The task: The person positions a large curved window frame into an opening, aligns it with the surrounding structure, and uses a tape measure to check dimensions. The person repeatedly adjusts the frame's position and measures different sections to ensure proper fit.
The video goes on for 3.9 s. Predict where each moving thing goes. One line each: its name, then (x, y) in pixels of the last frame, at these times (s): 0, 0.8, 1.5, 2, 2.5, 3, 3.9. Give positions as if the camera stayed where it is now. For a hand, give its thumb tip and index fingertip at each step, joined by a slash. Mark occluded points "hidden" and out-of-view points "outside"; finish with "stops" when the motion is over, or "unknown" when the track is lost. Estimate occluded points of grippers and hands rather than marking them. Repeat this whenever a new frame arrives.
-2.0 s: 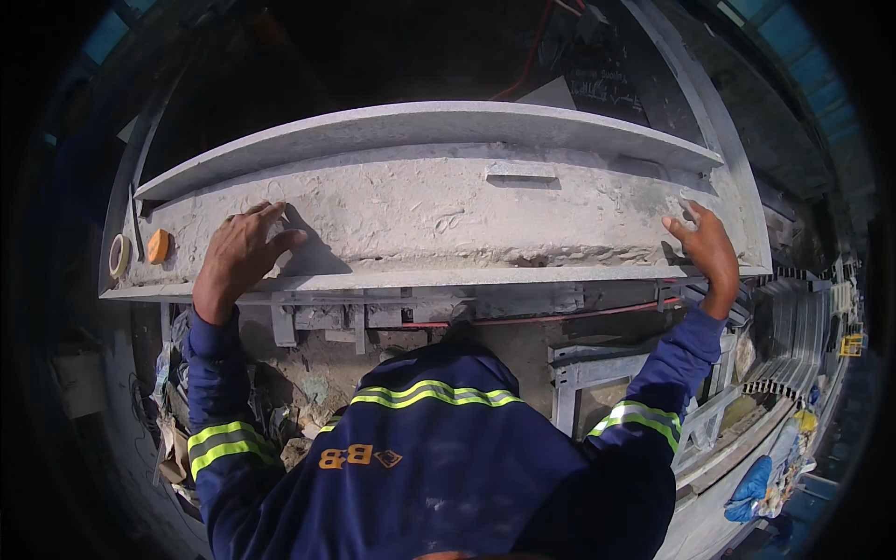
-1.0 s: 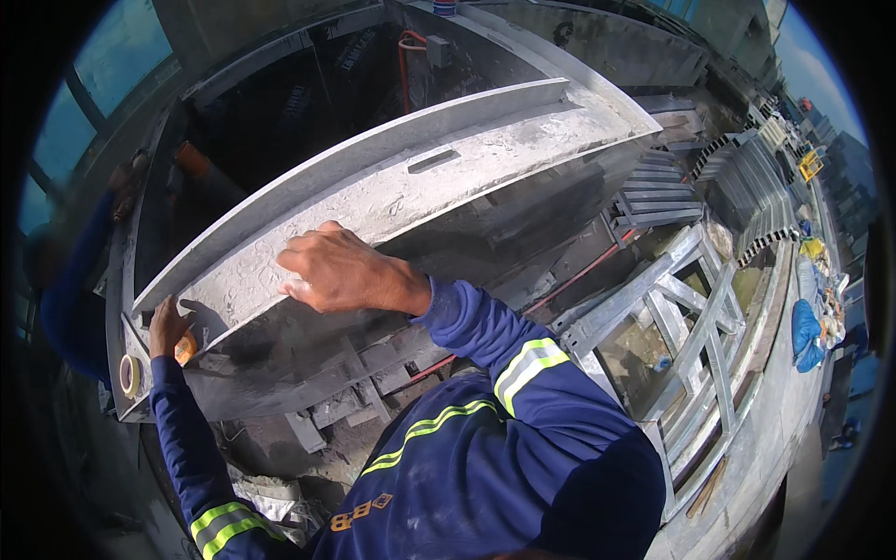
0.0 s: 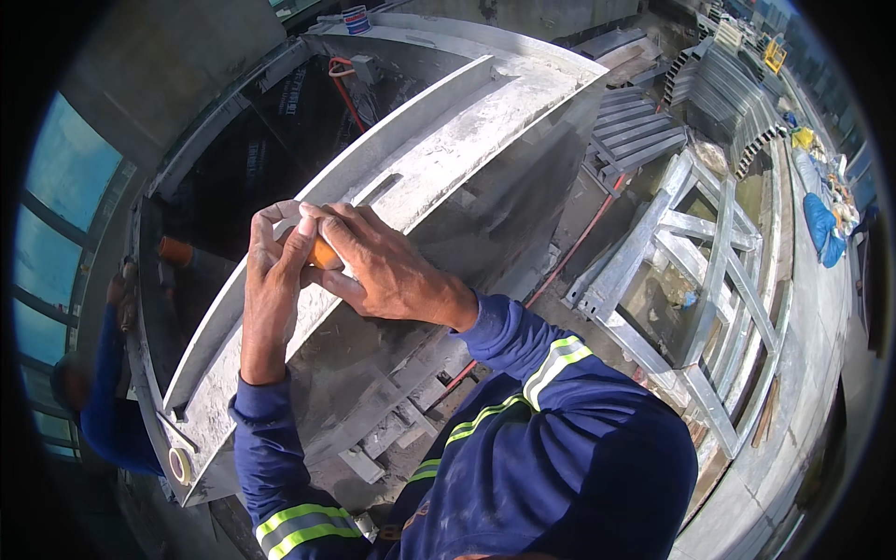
yellow-orange tape measure: (323, 252) (571, 92) (612, 127) (618, 130) (620, 136) stops
left hand: (301, 215)/(300, 211) (553, 85)/(543, 105) (464, 61)/(458, 59) stops
right hand: (320, 284)/(314, 207) (560, 105)/(552, 84) (601, 115)/(594, 117) (606, 123)/(599, 124) stops

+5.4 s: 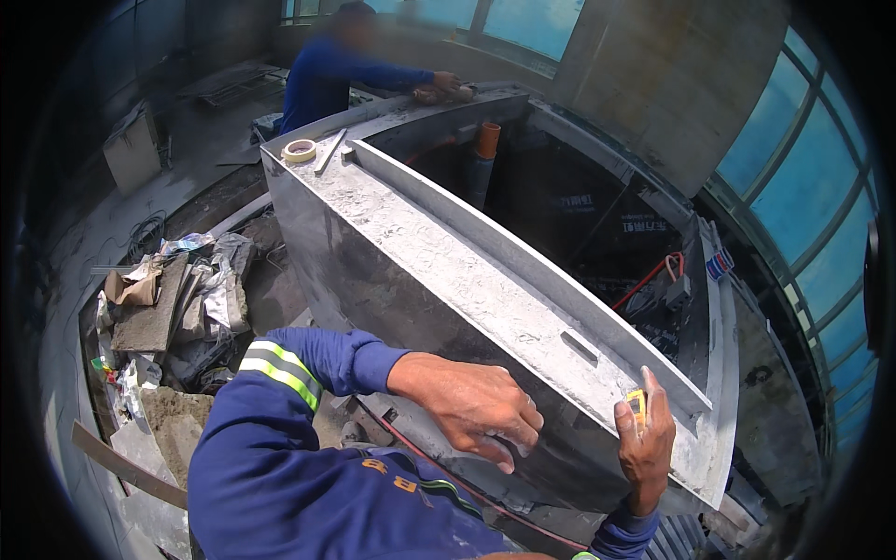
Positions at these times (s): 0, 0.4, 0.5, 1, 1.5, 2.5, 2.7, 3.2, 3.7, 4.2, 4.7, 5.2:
yellow-orange tape measure: (637, 409) (455, 240) (415, 220) (379, 207) stops
dark marking pencil: hidden hidden hidden (301, 74) (317, 84) (691, 416) (688, 431) (686, 428) (682, 430) (682, 426) (671, 418) (653, 402)
left hand: (502, 472)/(509, 445) (327, 386)/(329, 387) (292, 368)/(296, 374) (249, 162)/(239, 144) (320, 91)/(318, 92) (550, 288)/(571, 256) (523, 268)/(542, 240) (517, 273)/(529, 248) (499, 253)/(516, 231) (484, 235)/(502, 212) (435, 232)/(459, 201) (411, 239)/(439, 213)
right hand: (617, 404)/(645, 368) (432, 255)/(447, 217) (397, 234)/(410, 202) (369, 212)/(377, 179) (418, 268)/(427, 247) (683, 434)/(686, 434) (688, 444)/(690, 444) (680, 437)/(686, 438) (678, 439)/(684, 436) (677, 435)/(684, 434) (666, 427)/(672, 423) (647, 415)/(654, 406)

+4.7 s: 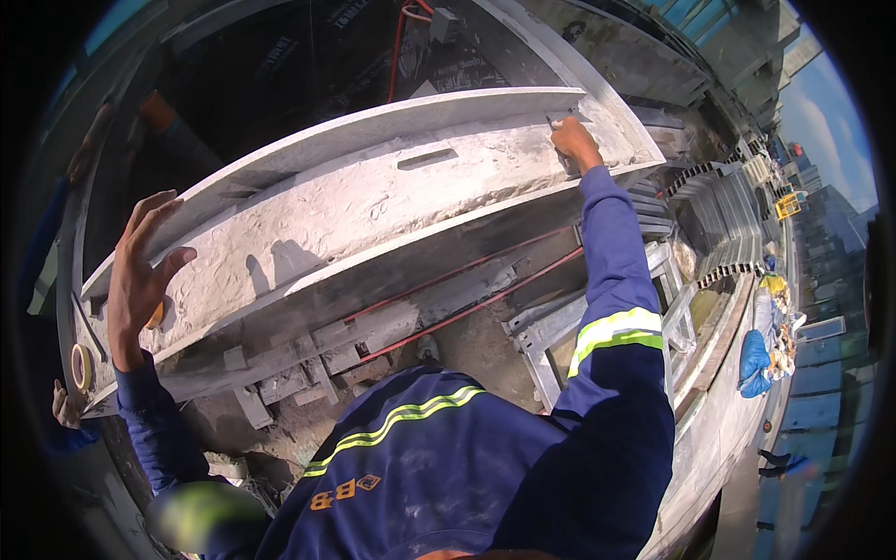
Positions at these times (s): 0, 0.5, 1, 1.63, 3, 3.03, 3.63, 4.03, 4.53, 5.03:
dark marking pencil: (552, 125) (525, 127) (501, 131) (486, 139) (501, 163) (501, 163) (479, 161) (475, 153) (489, 144) (456, 146)
left hand: (199, 258)/(180, 203) (196, 295)/(180, 241) (196, 297)/(183, 248) (404, 188)/(403, 152) (310, 268)/(305, 226) (311, 268)/(305, 226) (309, 267)/(304, 223) (301, 273)/(302, 225) (296, 269)/(295, 222) (299, 266)/(298, 222)
right hand: (557, 136)/(556, 127) (533, 142)/(529, 129) (513, 148)/(505, 130) (499, 158)/(492, 140) (504, 177)/(496, 157) (505, 176)/(496, 157) (491, 183)/(472, 147) (496, 180)/(478, 149) (504, 172)/(494, 147) (474, 181)/(464, 164)

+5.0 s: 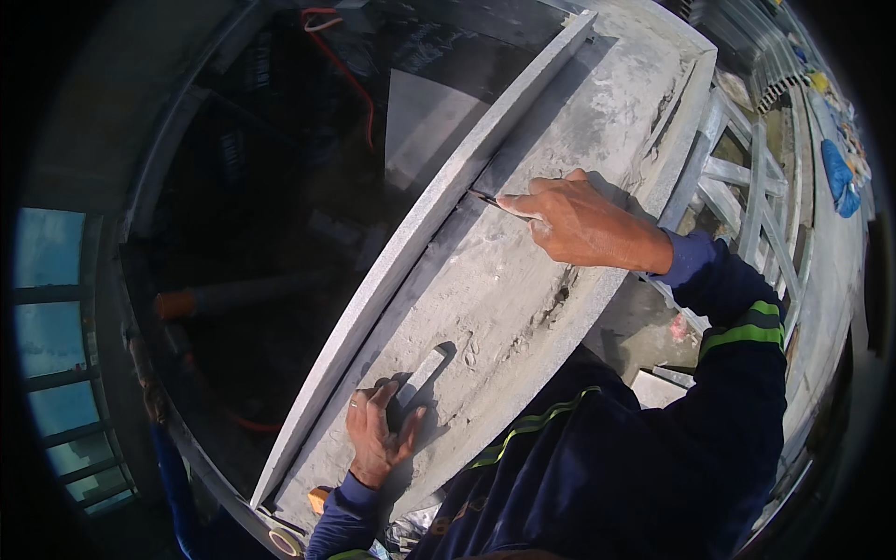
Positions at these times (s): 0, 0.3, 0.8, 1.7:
dark marking pencil: (497, 203) (488, 199) (508, 173) (294, 488)
left hand: (421, 410)/(394, 383) (421, 404)/(391, 379) (416, 395)/(389, 371) outside
right hand: (541, 227)/(515, 202) (537, 216)/(505, 194) (541, 198)/(517, 178) (310, 478)/(302, 473)

